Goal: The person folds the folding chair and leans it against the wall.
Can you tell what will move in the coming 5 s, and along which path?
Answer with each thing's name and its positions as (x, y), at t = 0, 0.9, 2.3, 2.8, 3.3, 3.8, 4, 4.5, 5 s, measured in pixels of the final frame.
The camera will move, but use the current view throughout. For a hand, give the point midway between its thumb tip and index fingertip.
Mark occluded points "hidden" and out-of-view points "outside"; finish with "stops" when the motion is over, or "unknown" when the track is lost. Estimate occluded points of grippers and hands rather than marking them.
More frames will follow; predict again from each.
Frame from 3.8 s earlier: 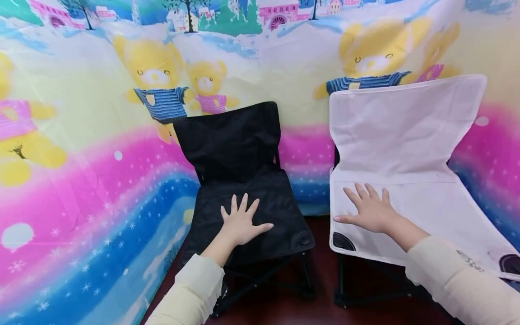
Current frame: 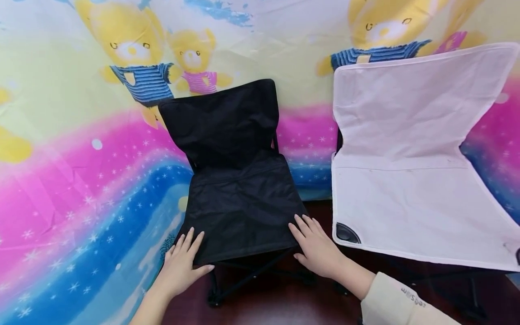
left hand: (212, 249) (192, 256) (185, 255) (187, 248) (189, 243) (193, 237) (195, 235) (197, 229) (200, 227)
right hand: (294, 241) (305, 235) (302, 233) (297, 228) (292, 227) (290, 223) (290, 222) (283, 219) (281, 217)

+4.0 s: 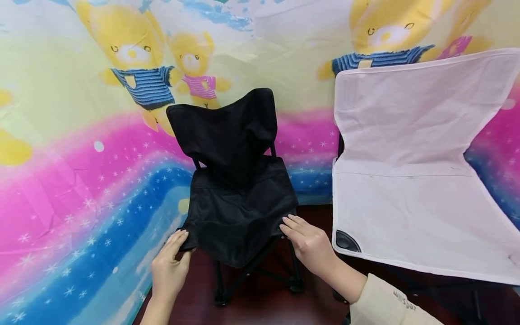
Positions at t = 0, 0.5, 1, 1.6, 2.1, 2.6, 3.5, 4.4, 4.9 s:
left hand: (192, 240) (194, 234) (197, 232) (200, 228) (203, 224) (205, 223) (213, 221) (219, 216) (222, 215)
right hand: (287, 229) (280, 225) (279, 223) (274, 220) (273, 221) (271, 221) (267, 222) (263, 219) (260, 218)

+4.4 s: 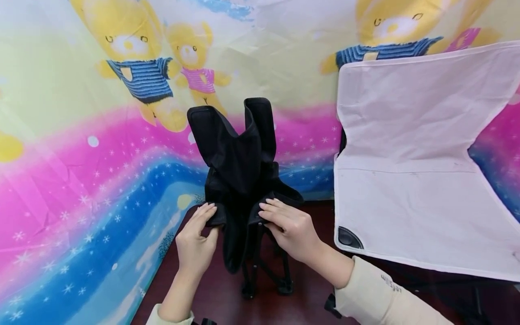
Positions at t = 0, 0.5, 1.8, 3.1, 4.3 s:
left hand: (220, 214) (222, 212) (235, 211) (241, 209) (237, 214)

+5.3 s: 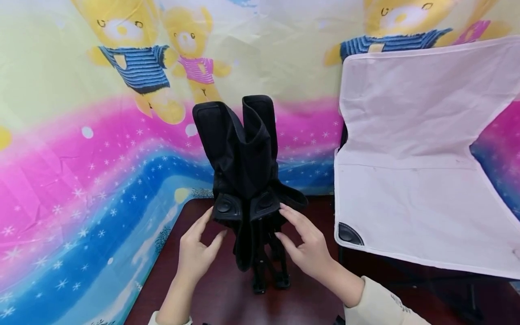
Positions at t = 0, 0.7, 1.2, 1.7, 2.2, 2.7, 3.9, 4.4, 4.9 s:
left hand: (223, 220) (231, 241) (239, 252) (242, 260) (250, 265) (252, 267) (255, 267) (255, 264) (257, 261)
right hand: (281, 222) (283, 242) (287, 248) (287, 252) (287, 255) (285, 255) (284, 252) stops

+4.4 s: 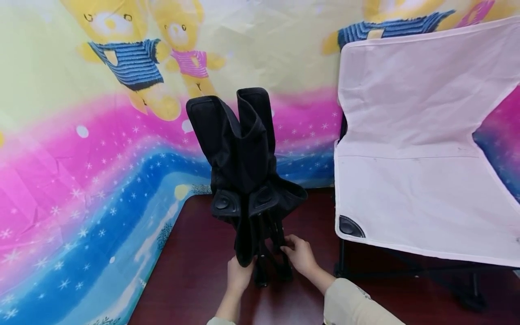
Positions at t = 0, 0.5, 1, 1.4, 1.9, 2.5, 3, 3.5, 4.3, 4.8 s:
black folding chair: (245, 184) (244, 185) (244, 184) (245, 184) (245, 181) (246, 177) (247, 174) (248, 171) (246, 167) (246, 163)
left hand: (256, 259) (259, 255) (260, 256) (260, 255) (261, 253) (261, 248) (260, 243) (259, 240) (256, 235) (256, 229)
right hand: (284, 245) (284, 246) (283, 246) (283, 246) (284, 244) (284, 239) (283, 233) (282, 229) (281, 224) (280, 217)

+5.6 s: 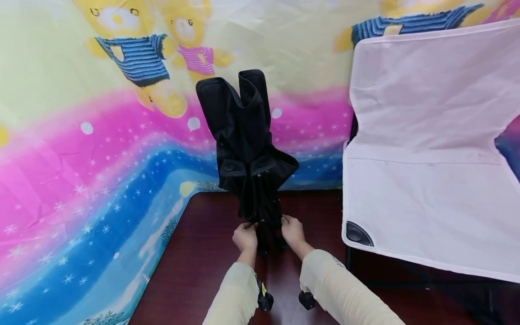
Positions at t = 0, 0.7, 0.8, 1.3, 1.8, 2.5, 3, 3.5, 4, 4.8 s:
left hand: (258, 224) (259, 220) (259, 219) (258, 217) (258, 213) (257, 214) (257, 213) (257, 213) (260, 221) (268, 228)
right hand: (285, 217) (284, 213) (284, 213) (283, 211) (283, 209) (283, 208) (283, 206) (284, 207) (280, 212) (287, 223)

